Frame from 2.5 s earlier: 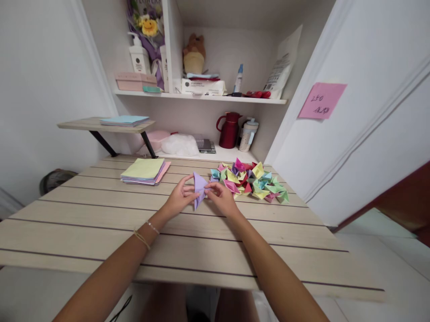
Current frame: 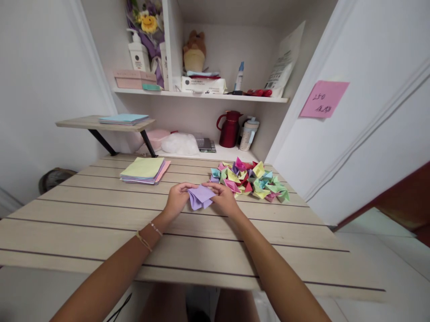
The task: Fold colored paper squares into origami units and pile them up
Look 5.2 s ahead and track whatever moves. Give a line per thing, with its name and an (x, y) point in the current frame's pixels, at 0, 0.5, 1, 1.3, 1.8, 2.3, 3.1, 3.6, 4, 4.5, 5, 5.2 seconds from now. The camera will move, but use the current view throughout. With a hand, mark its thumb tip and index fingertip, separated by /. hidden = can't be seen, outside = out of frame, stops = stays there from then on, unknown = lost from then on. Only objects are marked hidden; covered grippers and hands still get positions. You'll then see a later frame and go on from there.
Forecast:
lavender origami paper: (200, 197) (205, 191) (203, 193) (204, 190) (195, 192) (201, 200) (206, 188) (202, 191) (200, 194) (202, 190) (203, 194) (202, 195)
left hand: (193, 195)/(197, 189) (201, 198)/(200, 189) (198, 189)/(195, 184) (200, 192)/(199, 188) (194, 188)/(193, 185) (200, 192)/(200, 186) (203, 203)/(198, 188) (197, 188)/(196, 186) (194, 188)/(197, 185) (200, 193)/(199, 185) (198, 191)/(201, 195) (199, 193)/(203, 198)
right hand: (205, 196)/(203, 185) (209, 191)/(209, 188) (211, 188)/(213, 181) (206, 192)/(206, 187) (203, 199)/(197, 195) (207, 190)/(206, 189) (215, 185)/(215, 185) (205, 195)/(204, 186) (201, 203)/(200, 185) (205, 196)/(203, 186) (206, 193)/(207, 192) (208, 189)/(209, 192)

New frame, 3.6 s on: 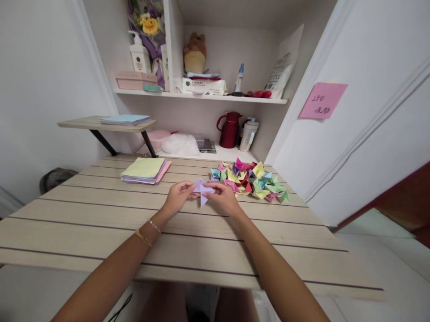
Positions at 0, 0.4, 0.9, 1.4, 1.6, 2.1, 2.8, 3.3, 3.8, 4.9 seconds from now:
left hand: (198, 188)/(196, 186) (194, 188)/(197, 185) (200, 193)/(200, 185) (198, 191)/(201, 195) (199, 193)/(203, 198) (202, 196)/(205, 204) (198, 202)/(203, 194) (199, 197)/(203, 191) (201, 199)/(204, 191) (201, 192)/(199, 187)
right hand: (205, 195)/(204, 186) (201, 203)/(201, 185) (205, 196)/(203, 187) (206, 193)/(207, 192) (208, 189)/(209, 192) (208, 189)/(210, 191) (206, 200)/(199, 194) (204, 196)/(202, 185) (205, 197)/(201, 186) (207, 190)/(204, 187)

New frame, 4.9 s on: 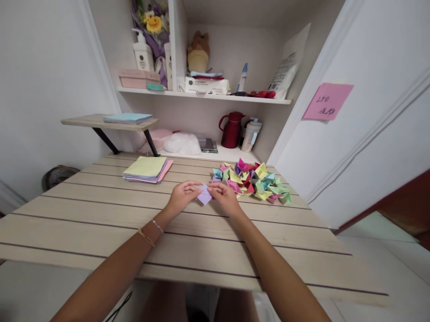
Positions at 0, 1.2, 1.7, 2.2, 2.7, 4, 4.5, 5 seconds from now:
lavender origami paper: (204, 194) (203, 197) (222, 231) (223, 216) (202, 191) (204, 188) stops
left hand: (203, 192)/(201, 186) (201, 189)/(203, 184) (209, 213)/(208, 203) (215, 216)/(220, 210) (202, 191)/(201, 186) (201, 191)/(201, 188) (197, 187)/(193, 180) (199, 190)/(198, 181)
right hand: (209, 190)/(206, 187) (208, 195)/(210, 195) (210, 194)/(210, 196) (212, 192)/(211, 191) (212, 191)/(212, 183) (211, 194)/(212, 190) (206, 205)/(206, 194) (214, 189)/(211, 187)

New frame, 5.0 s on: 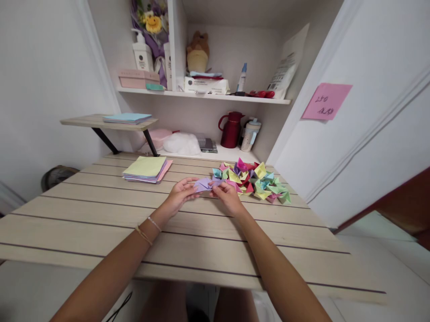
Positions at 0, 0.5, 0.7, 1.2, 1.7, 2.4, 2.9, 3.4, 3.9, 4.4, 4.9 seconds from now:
lavender origami paper: (204, 185) (206, 189) (207, 188) (203, 190) (205, 191) (205, 192) (203, 192) (203, 192) (205, 190) (199, 190) (205, 195)
left hand: (198, 189)/(198, 181) (202, 194)/(200, 191) (203, 197)/(202, 190) (202, 194)/(200, 188) (203, 199)/(204, 191) (203, 196)/(204, 190) (201, 191)/(201, 186) (201, 191)/(200, 186) (205, 197)/(205, 189) (197, 187)/(194, 184) (203, 194)/(201, 186)
right hand: (213, 188)/(210, 186) (210, 191)/(214, 187) (211, 189)/(213, 187) (207, 194)/(209, 185) (209, 190)/(211, 186) (209, 190)/(210, 187) (208, 190)/(208, 187) (208, 190)/(209, 187) (208, 192)/(212, 188) (202, 198)/(202, 189) (209, 190)/(212, 184)

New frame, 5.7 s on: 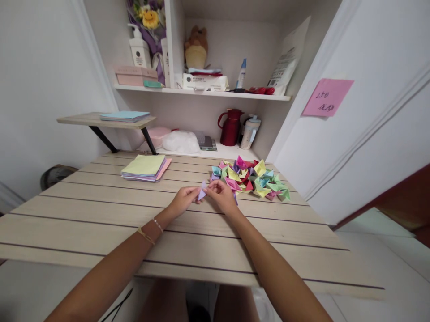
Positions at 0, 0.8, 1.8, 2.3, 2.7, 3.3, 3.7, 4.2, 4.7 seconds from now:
lavender origami paper: (202, 192) (203, 190) (201, 187) (201, 192) (199, 191) (198, 193) (200, 191) (205, 188) (196, 184)
left hand: (202, 191)/(206, 195) (203, 195)/(205, 186) (199, 190)/(200, 185) (203, 195)/(201, 192) (201, 195)/(199, 188) (201, 198)/(202, 189) (202, 194)/(197, 185) (201, 190)/(201, 184) (195, 186)/(194, 185)
right hand: (205, 190)/(209, 188) (205, 189)/(205, 191) (206, 192)/(203, 184) (205, 191)/(205, 186) (206, 192)/(204, 190) (206, 195)/(203, 195) (205, 195)/(203, 196) (207, 192)/(207, 191) (202, 192)/(204, 186)

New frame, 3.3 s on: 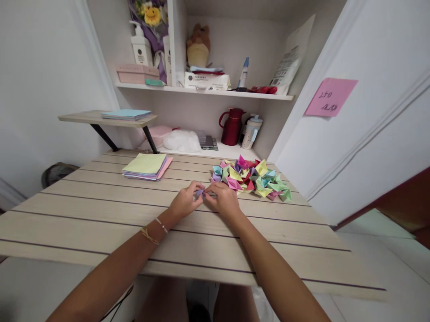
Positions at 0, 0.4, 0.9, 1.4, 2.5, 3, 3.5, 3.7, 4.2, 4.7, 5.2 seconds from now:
lavender origami paper: (200, 192) (202, 191) (207, 187) (197, 184) (202, 184) (243, 167) (239, 169) stops
pale yellow paper square: (145, 163) (145, 163) (145, 163) (145, 163) (145, 163) (145, 163) (145, 163) (146, 163) (156, 160) (201, 174) (209, 175)
left hand: (203, 197)/(204, 189) (203, 194)/(199, 184) (202, 189)/(202, 183) (197, 185)/(195, 184) (195, 184)/(192, 177) (167, 175)/(162, 168) (156, 175)/(156, 177) (156, 173)/(154, 173) (153, 166)/(150, 167) (194, 189)/(194, 186) (195, 183)/(186, 168)
right hand: (207, 194)/(204, 194) (206, 194)/(205, 195) (208, 191)/(208, 191) (204, 191)/(206, 185) (216, 184)/(212, 182) (254, 172)/(253, 170) (249, 171)/(249, 172) (255, 170)/(252, 172) (250, 171)/(249, 168) (209, 194)/(208, 174) (216, 182)/(216, 182)

